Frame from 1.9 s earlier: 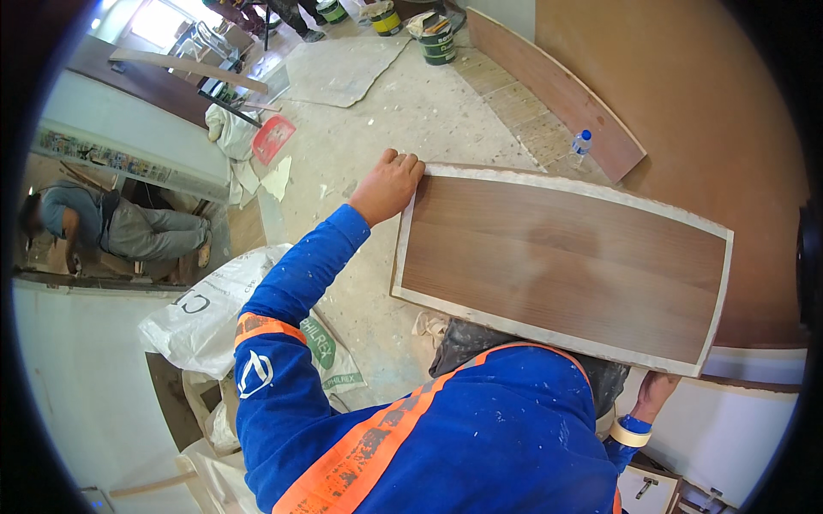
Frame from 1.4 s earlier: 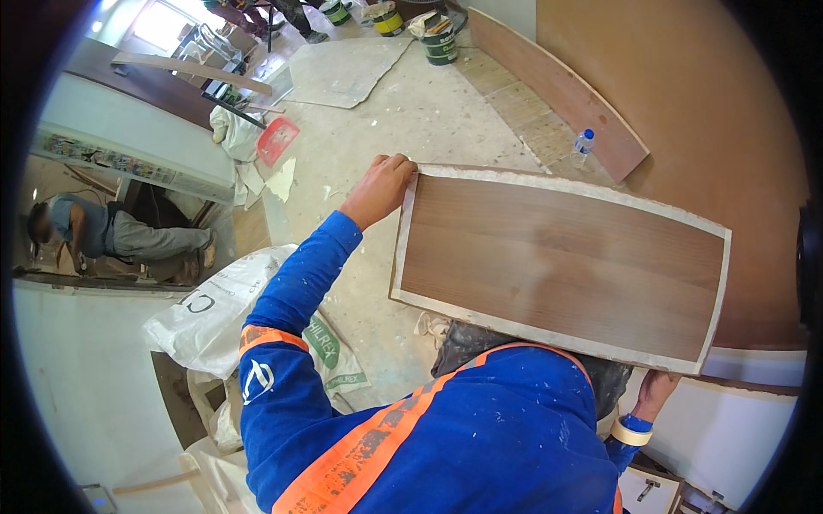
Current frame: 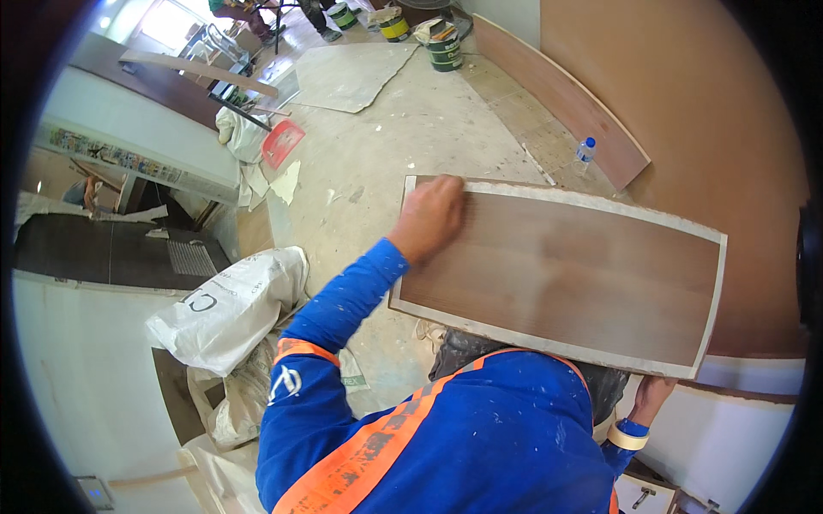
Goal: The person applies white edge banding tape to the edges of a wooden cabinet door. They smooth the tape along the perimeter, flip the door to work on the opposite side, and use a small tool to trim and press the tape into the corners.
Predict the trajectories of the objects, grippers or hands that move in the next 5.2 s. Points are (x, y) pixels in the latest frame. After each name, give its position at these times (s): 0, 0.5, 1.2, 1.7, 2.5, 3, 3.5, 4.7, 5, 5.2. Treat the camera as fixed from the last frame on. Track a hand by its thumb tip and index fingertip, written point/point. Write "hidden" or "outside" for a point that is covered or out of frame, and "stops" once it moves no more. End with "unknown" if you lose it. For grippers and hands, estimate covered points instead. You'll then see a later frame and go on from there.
wooden cabinet door: (561, 270) (562, 272) (559, 271) (584, 276) (589, 281) (595, 279) (593, 281) (600, 284) (609, 285) (613, 286)
strip of white tape: (527, 191) (551, 219) (602, 239) (626, 266) (628, 273) (629, 249) (683, 276) (754, 363) (693, 368) (656, 316)
left hand: (456, 200)/(460, 188) (572, 271)/(588, 251) (623, 320)/(640, 316) (635, 331)/(644, 320) (629, 345)/(643, 325) (609, 318)/(628, 293) (600, 271)/(606, 236) (597, 268)/(606, 232) (591, 268)/(603, 236) (586, 263)/(600, 238)
right hand: (662, 361)/(674, 349) (662, 362)/(674, 349) (648, 359)/(664, 347) (646, 370)/(660, 360) (683, 376)/(684, 365) (641, 256)/(640, 269) (725, 309)/(716, 319) unknown

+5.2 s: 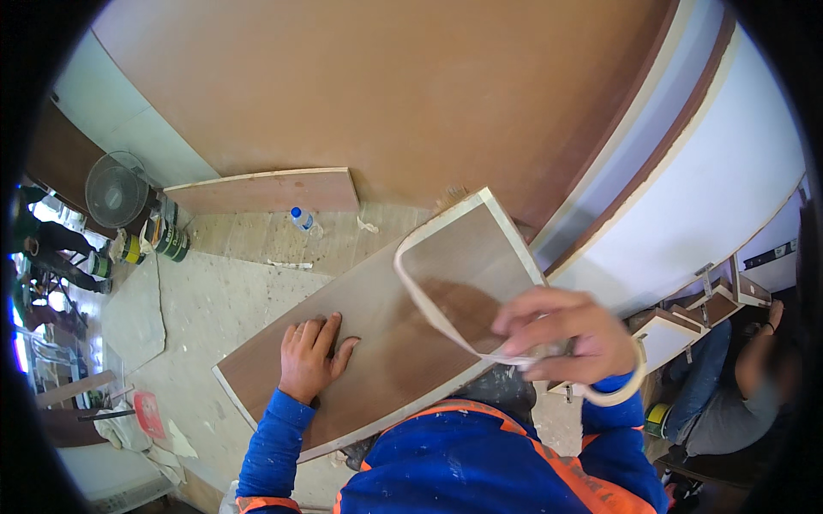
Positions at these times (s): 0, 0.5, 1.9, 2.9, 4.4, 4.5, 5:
wooden cabinet door: (390, 328) (401, 320) (417, 315) (403, 320) (394, 326) stops
strip of white tape: (437, 317) (473, 302) (424, 308) (451, 258) (444, 264) stops
left hand: (351, 340)/(336, 314) (410, 305)/(422, 277) (405, 252)/(403, 242) (417, 259)/(421, 249) (401, 269)/(408, 251) stops
right hand: (528, 381)/(510, 355) (542, 348)/(530, 348) (529, 396)/(465, 365) (495, 242)/(492, 210) (485, 238)/(473, 211) stops

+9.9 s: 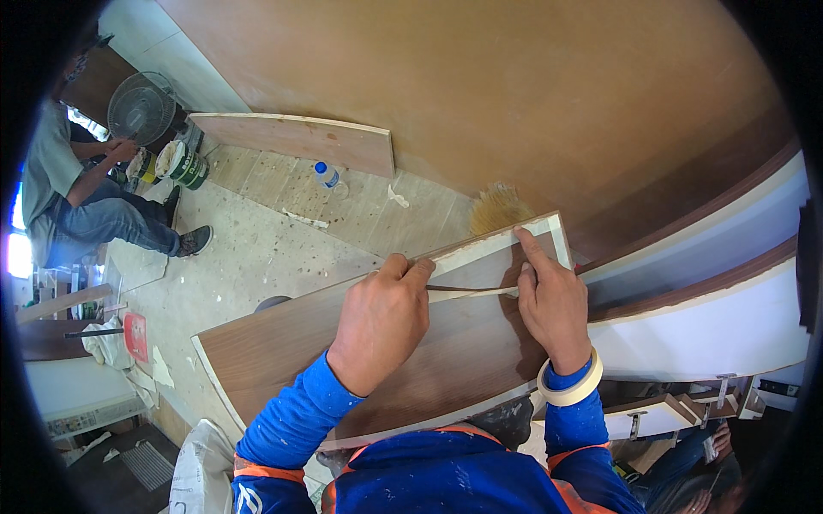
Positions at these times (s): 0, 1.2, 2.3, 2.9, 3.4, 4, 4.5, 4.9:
strip of white tape: (471, 293) (468, 288) (461, 287) (458, 287) (457, 285) (454, 286) (457, 285) (446, 280)
left hand: (413, 288)/(428, 266) (414, 283)/(422, 264) (414, 284)/(422, 264) (415, 280)/(420, 266) (411, 263)/(405, 263) (409, 265)/(404, 266) (406, 261)/(401, 263) (407, 258)/(399, 257)
right hand: (530, 270)/(524, 231) (529, 270)/(522, 231) (505, 283)/(497, 241) (497, 289)/(485, 248) (498, 289)/(485, 246) (498, 288)/(485, 244) (499, 287)/(483, 244) (477, 305)/(465, 264)

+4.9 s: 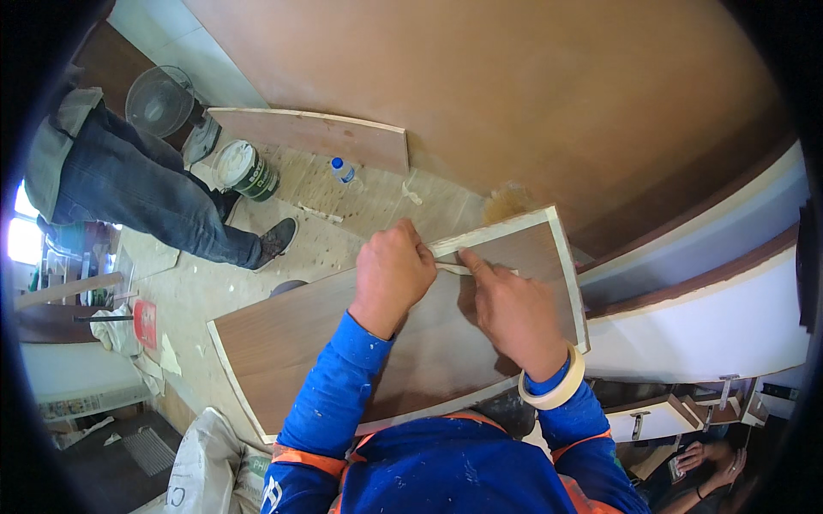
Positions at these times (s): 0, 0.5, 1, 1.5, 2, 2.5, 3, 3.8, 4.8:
wooden cabinet door: (404, 329) (400, 331) (394, 335) (389, 333) (390, 333) (387, 343) (387, 343) (422, 338) (393, 339)
strip of white tape: (455, 269) (507, 287) (480, 317) (448, 302) (447, 293) (411, 325) (338, 293) (581, 359) hidden
left hand: (418, 247)/(411, 246) (419, 247)/(413, 247) (418, 247)/(413, 245) (418, 246)/(410, 244) (419, 265)/(422, 256) (348, 326)/(348, 317) (339, 313)/(336, 299) (432, 286)/(442, 256) (443, 299)/(448, 278)
right hand: (484, 293)/(473, 254) (603, 284)/(605, 263) (486, 243)/(501, 236) (433, 247)/(449, 245) (431, 240)/(447, 244) (468, 271)/(469, 271) (439, 338)/(448, 313) (573, 368)/(583, 373) (510, 255)/(520, 229)

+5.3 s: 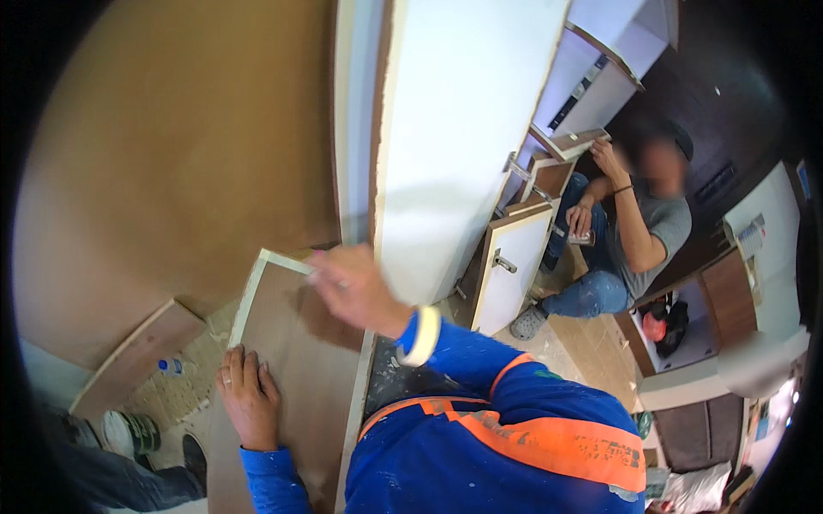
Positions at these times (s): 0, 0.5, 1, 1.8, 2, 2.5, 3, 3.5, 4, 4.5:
wooden cabinet door: (296, 392) (300, 394) (294, 394) (287, 421) (287, 422) (282, 417) (281, 412) stops
thin paintbrush: hidden hidden (629, 188) (608, 226) (510, 210) (290, 316) (279, 334) (281, 318) (282, 308) (293, 280)
left hand: (259, 372)/(250, 357) (263, 376)/(253, 362) (261, 378)/(251, 365) (276, 374)/(265, 361) stops
right hand: (319, 281)/(311, 270) (595, 183)/(604, 182) (608, 202)/(612, 204) (608, 224)/(602, 219) (505, 212)/(496, 200) (277, 308)/(276, 300) (272, 326)/(267, 318) (273, 310)/(269, 303) (273, 303)/(270, 297) (281, 278)/(279, 271)

